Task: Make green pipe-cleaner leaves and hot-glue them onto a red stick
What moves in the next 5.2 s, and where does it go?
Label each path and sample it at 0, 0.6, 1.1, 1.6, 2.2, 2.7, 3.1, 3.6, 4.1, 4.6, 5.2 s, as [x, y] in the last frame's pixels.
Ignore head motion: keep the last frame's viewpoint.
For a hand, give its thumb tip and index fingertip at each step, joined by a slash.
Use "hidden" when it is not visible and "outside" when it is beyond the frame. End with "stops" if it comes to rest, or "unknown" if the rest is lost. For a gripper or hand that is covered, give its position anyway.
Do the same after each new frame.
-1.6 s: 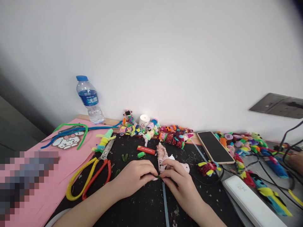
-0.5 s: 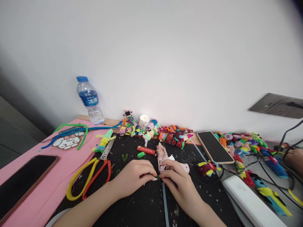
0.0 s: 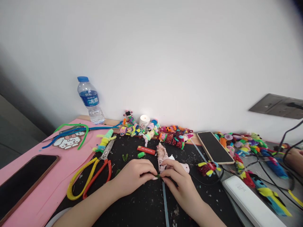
green pipe-cleaner leaf: [159, 176] [159, 173] [158, 173] [158, 174] [148, 163] [148, 163] [148, 163] [148, 163] [148, 163] [148, 163] hidden
green pipe-cleaner leaf: hidden hidden hidden hidden [130, 179] [130, 179] [130, 179] [130, 179] [138, 175] [145, 172] [160, 181]
left hand: [156, 174]/[159, 177] [154, 171]/[158, 172] [154, 173]/[159, 173] [153, 172]/[156, 174] [145, 160]/[149, 160] [145, 160]/[152, 157] [135, 146]/[140, 142] [135, 178]/[133, 169] [139, 186]/[138, 176] [149, 168]/[150, 165] [160, 175]/[160, 176]
right hand: [166, 177]/[161, 178] [167, 174]/[162, 175] [166, 174]/[161, 174] [166, 176]/[161, 169] [173, 169]/[166, 167] [173, 169]/[165, 166] [174, 168]/[171, 173] [176, 166]/[172, 174] [176, 166]/[172, 174] [175, 168]/[171, 175] [166, 177]/[163, 181]

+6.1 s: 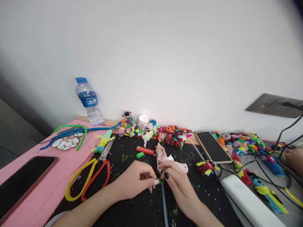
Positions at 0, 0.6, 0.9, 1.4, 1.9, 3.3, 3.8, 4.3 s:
pink hot glue gun: [163, 159] [163, 159] [163, 159] [163, 159] [163, 159] [164, 162] [169, 161] [171, 166]
green pipe-cleaner leaf: [161, 180] [160, 178] [159, 177] [159, 176] [159, 177] [152, 158] [147, 151] [148, 152]
left hand: [159, 182]/[156, 187] [158, 179]/[155, 185] [158, 178]/[154, 184] [158, 178]/[159, 179] [156, 178]/[155, 184] [147, 158]/[150, 162] [142, 154]/[145, 158] [143, 155]/[146, 160]
right hand: [167, 174]/[163, 182] [165, 175]/[161, 179] [165, 175]/[162, 181] [166, 175]/[163, 180] [166, 175]/[162, 178] [178, 172]/[170, 156] [175, 168]/[173, 156] [170, 173]/[167, 168]

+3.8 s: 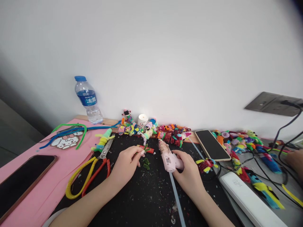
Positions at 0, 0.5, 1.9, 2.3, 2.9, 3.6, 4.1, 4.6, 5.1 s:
right hand: [175, 166]/[172, 154] [169, 170]/[167, 166] [169, 167]/[169, 166] [170, 166]/[169, 165] [168, 169]/[167, 167] stops

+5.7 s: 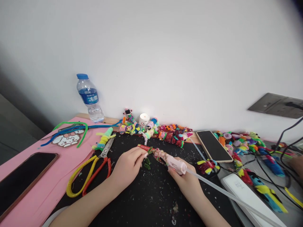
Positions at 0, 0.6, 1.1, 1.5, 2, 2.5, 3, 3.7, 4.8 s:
pink hot glue gun: [171, 161] [172, 161] [172, 161] [170, 162] [168, 159] [165, 161] stops
green pipe-cleaner leaf: [150, 151] [149, 151] [149, 151] [150, 152] [152, 152] [156, 160] [160, 171] stops
left hand: [144, 154]/[147, 158] [144, 154]/[147, 157] [144, 154]/[147, 158] [145, 154]/[148, 158] [147, 156]/[149, 161] [153, 163]/[151, 170] [155, 172]/[155, 178] [157, 171]/[155, 178] [157, 174]/[155, 180]
right hand: [170, 167]/[169, 166] [171, 166]/[170, 165] [170, 166]/[169, 165] [169, 167]/[167, 166] [175, 167]/[173, 153] [172, 170]/[169, 152] [166, 172]/[161, 165] [167, 172]/[161, 168] [168, 174]/[162, 171]

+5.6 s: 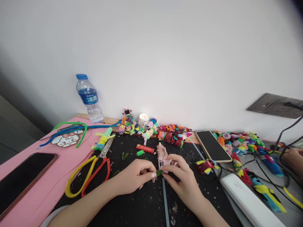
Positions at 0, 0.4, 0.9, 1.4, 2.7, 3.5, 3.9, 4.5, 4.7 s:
left hand: [156, 174]/[155, 180] [159, 175]/[156, 182] [158, 176]/[156, 183] [158, 176]/[155, 183] [157, 173]/[156, 180] [155, 170]/[160, 167] [153, 170]/[159, 172] [153, 168]/[156, 174] [152, 168]/[156, 173]

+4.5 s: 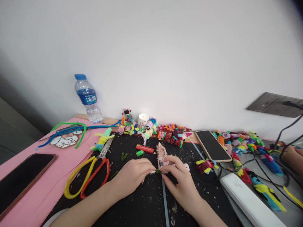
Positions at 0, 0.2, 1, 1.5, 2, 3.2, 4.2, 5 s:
green pipe-cleaner leaf: [158, 171] [159, 171] [159, 170] [157, 169] [151, 157] [146, 161] [146, 161] hidden
green pipe-cleaner leaf: [124, 156] [124, 156] [124, 156] [124, 156] hidden hidden [129, 151] [157, 178]
left hand: [152, 169]/[156, 175] [151, 168]/[156, 173] [153, 169]/[157, 172] [153, 169]/[158, 168] [146, 157]/[150, 158] [129, 144]/[136, 142] [131, 152]/[137, 148] [158, 183]/[160, 169]
right hand: [166, 174]/[160, 172] [166, 173]/[161, 171] [166, 173]/[161, 172] [166, 172]/[162, 171] [169, 170]/[165, 163] [177, 164]/[174, 174] [177, 164]/[173, 172] [164, 178]/[160, 178]

